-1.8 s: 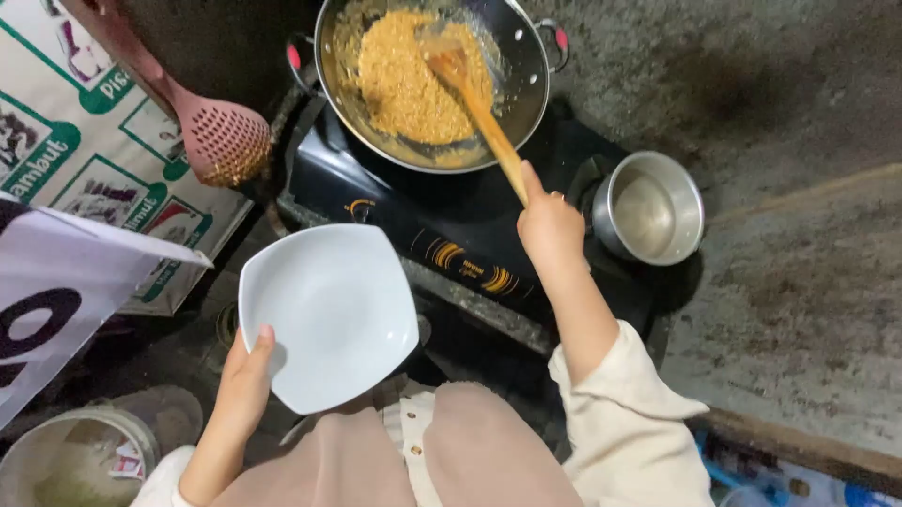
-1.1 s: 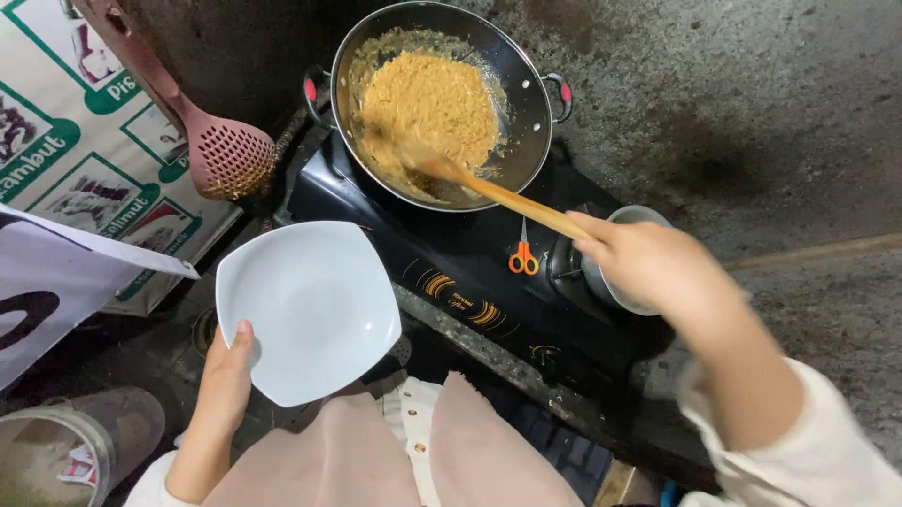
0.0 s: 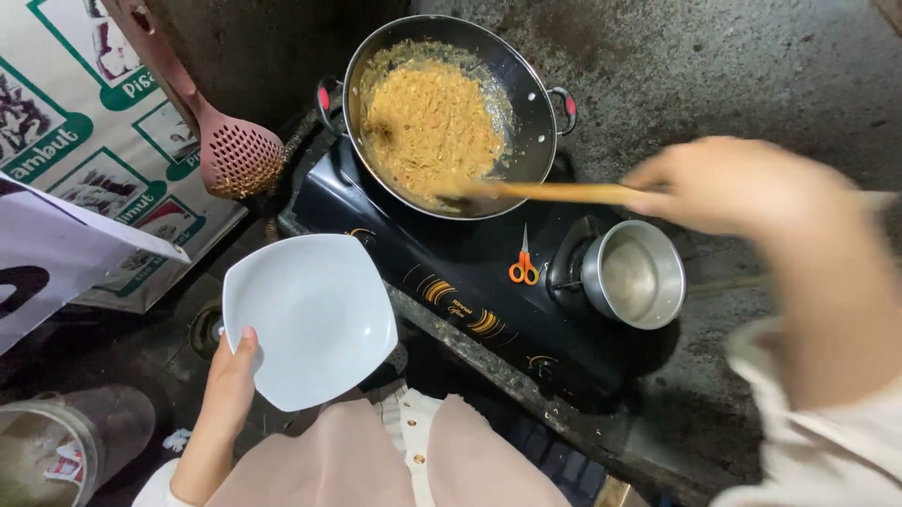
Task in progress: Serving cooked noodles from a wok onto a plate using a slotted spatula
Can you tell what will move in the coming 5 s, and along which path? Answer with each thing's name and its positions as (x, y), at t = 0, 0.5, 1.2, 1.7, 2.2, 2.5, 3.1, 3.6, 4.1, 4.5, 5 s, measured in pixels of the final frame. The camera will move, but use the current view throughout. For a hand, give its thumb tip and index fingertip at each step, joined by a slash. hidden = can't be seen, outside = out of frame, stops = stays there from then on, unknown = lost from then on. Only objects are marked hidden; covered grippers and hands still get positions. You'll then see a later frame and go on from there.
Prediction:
white square plate: (310, 321) (303, 325) (301, 318) (294, 317) (292, 310) (290, 311) (297, 319) (320, 326) (304, 338) (295, 339) (304, 346)
wooden spatula: (627, 194) (599, 174) (675, 192) (539, 150) (570, 178) (537, 228) (517, 233) (580, 363) (464, 263) (456, 348) (523, 354)
left hand: (248, 326)/(253, 304) (242, 334)/(246, 312) (241, 325)/(243, 303) (233, 323)/(239, 301) (229, 313)/(236, 293) (228, 311)/(223, 294) (241, 316)/(233, 300) (266, 314)/(267, 301) (252, 327)/(257, 313) (243, 329)/(248, 310) (252, 331)/(258, 309)
right hand: (630, 204)/(624, 196) (602, 187)/(622, 187) (684, 214)/(694, 208) (593, 199)/(583, 218) (615, 273)/(597, 260) (561, 303)/(549, 298) (530, 311)/(542, 281) (609, 489)/(625, 444) (462, 321)/(441, 310) (459, 429)/(434, 412) (510, 457)/(535, 419)

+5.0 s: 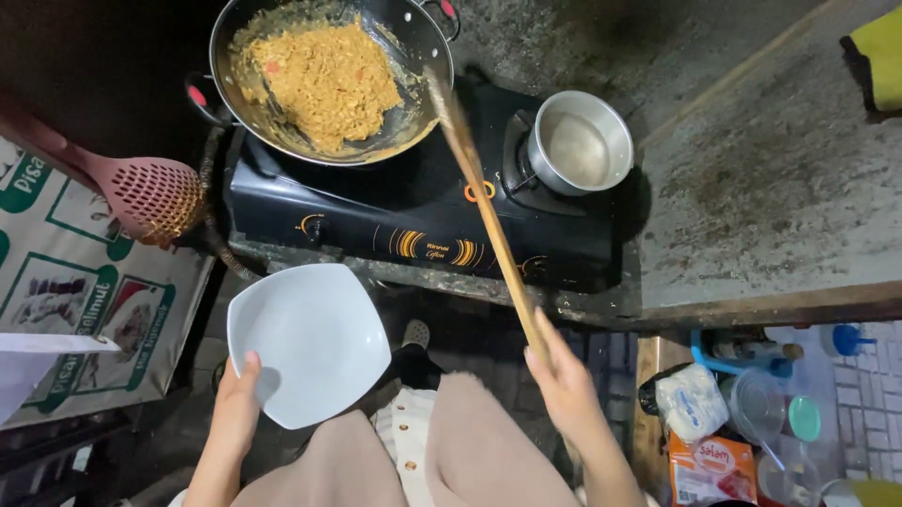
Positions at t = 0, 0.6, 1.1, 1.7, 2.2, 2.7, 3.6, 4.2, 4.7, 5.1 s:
white square plate: (309, 345) (288, 353) (300, 349) (290, 361) (273, 375) (252, 396) (249, 399) (268, 384) (250, 400) (241, 491)
wooden spatula: (505, 261) (530, 212) (499, 191) (528, 246) (508, 198) (463, 161) (450, 155) (434, 189) stops
pink slotted spatula: (113, 175) (113, 175) (113, 175) (113, 175) (113, 175) (113, 175) (113, 175) (113, 175) (113, 175) (190, 175)
left hand: (250, 350)/(251, 333) (225, 364)/(226, 346) (241, 360)/(242, 341) (229, 374)/(227, 358) (210, 396)/(209, 378) (191, 423)/(185, 414) (188, 432)/(183, 421) (196, 417)/(209, 399) (198, 435)/(199, 413) outside
right hand: (529, 351)/(540, 312) (570, 294)/(574, 262) (522, 272)/(533, 254) (527, 317)/(529, 297) (500, 263)/(498, 242) (445, 216)/(470, 176) (431, 210)/(449, 182) (453, 254)/(463, 228) (224, 230)/(208, 201) (94, 171)/(110, 168)

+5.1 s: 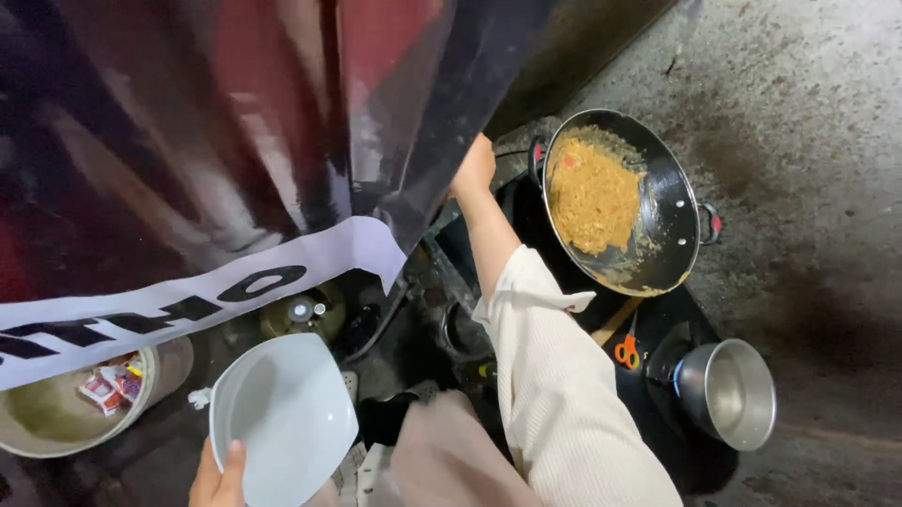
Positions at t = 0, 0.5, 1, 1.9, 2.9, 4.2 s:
white square plate: (283, 420) (316, 385) (487, 324) (462, 339) (442, 351) (563, 231)
pink slotted spatula: (506, 196) (594, 267) (708, 242) (627, 222) (626, 207) (746, 225)
clump of cooked noodles: (593, 194) (593, 194) (593, 194) (585, 181) (586, 165) (721, 169)
left hand: (233, 446)/(230, 428) (262, 401)/(257, 374) (435, 307)/(471, 286) (424, 319)/(440, 305) (407, 332)/(415, 319) (526, 194)/(513, 189)
right hand: (439, 137)/(440, 139) (613, 289)/(597, 277) (717, 250)/(712, 247) (626, 229)/(623, 227) (630, 214)/(625, 225) (753, 243)/(744, 240)

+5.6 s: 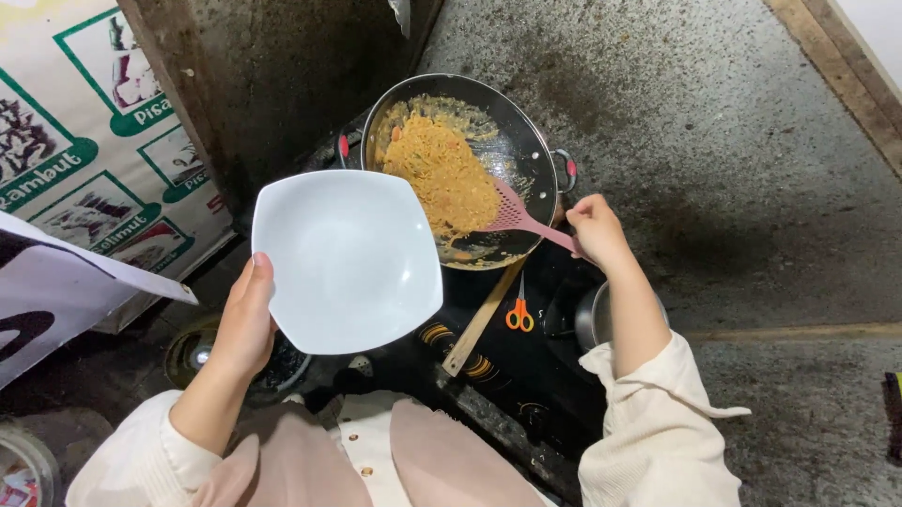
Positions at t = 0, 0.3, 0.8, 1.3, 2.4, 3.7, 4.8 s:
white square plate: (347, 261) (360, 269) (371, 276) (387, 353) (407, 381) (324, 330) (327, 272)
pink slotted spatula: (523, 220) (524, 227) (524, 234) (528, 240) (528, 240) (522, 232) (524, 202)
clump of cooked noodles: (441, 175) (441, 175) (441, 175) (441, 175) (441, 175) (441, 175) (469, 157)
left hand: (257, 248)/(285, 233) (274, 255)/(297, 238) (288, 263)/(307, 243) (318, 303)/(339, 275) (342, 341)/(360, 307) (258, 313)/(262, 283) (230, 275)/(241, 241)
right hand: (571, 214)/(575, 216) (583, 234)/(585, 240) (562, 258)/(576, 248) (453, 299)/(457, 270) (438, 343)/(457, 289) (557, 264)/(566, 264) (552, 248)/(556, 245)

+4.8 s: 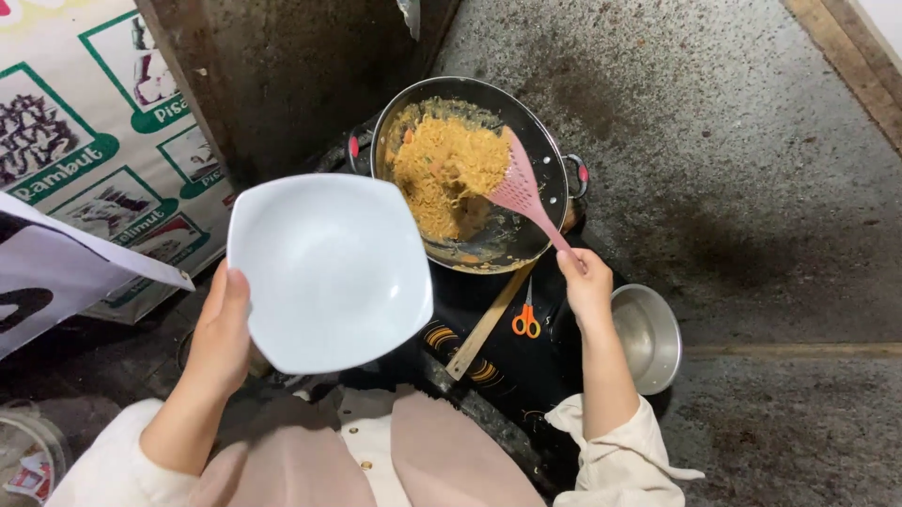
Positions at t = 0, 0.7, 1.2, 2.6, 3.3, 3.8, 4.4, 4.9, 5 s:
white square plate: (328, 272) (367, 210) (399, 184) (465, 203) (454, 204) (425, 194) (301, 234) stops
pink slotted spatula: (533, 207) (639, 181) (657, 187) (602, 199) (553, 207) (662, 168) (510, 176) (505, 200) (498, 190)
clump of cooked noodles: (476, 161) (567, 113) (577, 117) (461, 201) (448, 205) (424, 197) (308, 233) stops
clump of cooked noodles: hidden (458, 177) (458, 177) hidden hidden hidden (434, 162) (436, 167) (437, 156)
left hand: (231, 272)/(245, 239) (297, 208)/(302, 184) (356, 187)/(343, 160) (396, 187)/(411, 180) (383, 187)/(391, 178) (350, 186)/(358, 176) (199, 236)/(218, 216) stops
right hand: (560, 254)/(564, 252) (667, 246)/(663, 244) (691, 254)/(684, 251) (678, 235)/(699, 227) (631, 245)/(641, 231) (717, 227)/(732, 213) (546, 195)/(552, 186) (540, 223)/(549, 219) (526, 214)/(534, 211)

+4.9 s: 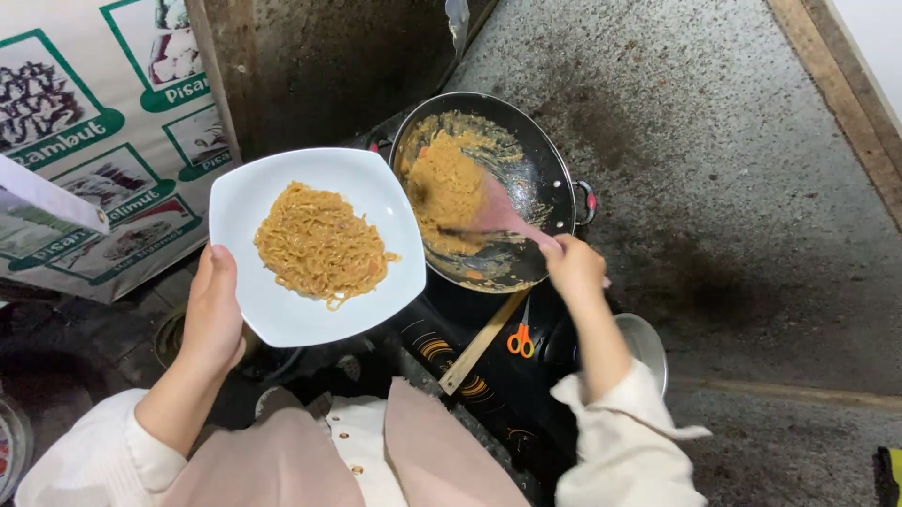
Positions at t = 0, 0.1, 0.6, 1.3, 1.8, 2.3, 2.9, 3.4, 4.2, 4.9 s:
white square plate: (317, 246) (314, 249) (298, 255) (314, 246) (355, 225) (395, 194) (415, 184) (437, 190) (469, 201) (461, 211)
pink slotted spatula: (510, 220) (504, 209) (507, 199) (531, 197) (610, 204) (625, 225) (634, 228) (658, 223) (577, 246) (563, 256)
clump of cooked noodles: (321, 244) (319, 246) (303, 252) (317, 243) (357, 225) (397, 195) (414, 187) (437, 193) (464, 204) (459, 215)
clump of cooked noodles: (445, 180) (448, 169) (450, 154) (482, 145) (560, 131) (576, 153) (583, 158) (597, 146) (486, 181) (466, 189)
left hand: (219, 241)/(237, 214) (215, 245)/(233, 219) (190, 256)/(211, 228) (211, 241)/(231, 216) (266, 211)/(283, 188) (315, 176)/(327, 166) (343, 164)/(348, 158) (373, 169)/(378, 162) (406, 176)/(413, 172) (395, 182)/(400, 175)
right hand: (543, 247)/(553, 243) (530, 237)/(538, 234) (538, 239)/(543, 237) (555, 245)/(558, 243) (628, 266)/(628, 264) (643, 285)/(642, 281) (655, 291)/(654, 287) (683, 290)/(682, 284) (628, 291)/(648, 284) (640, 310)/(649, 298)

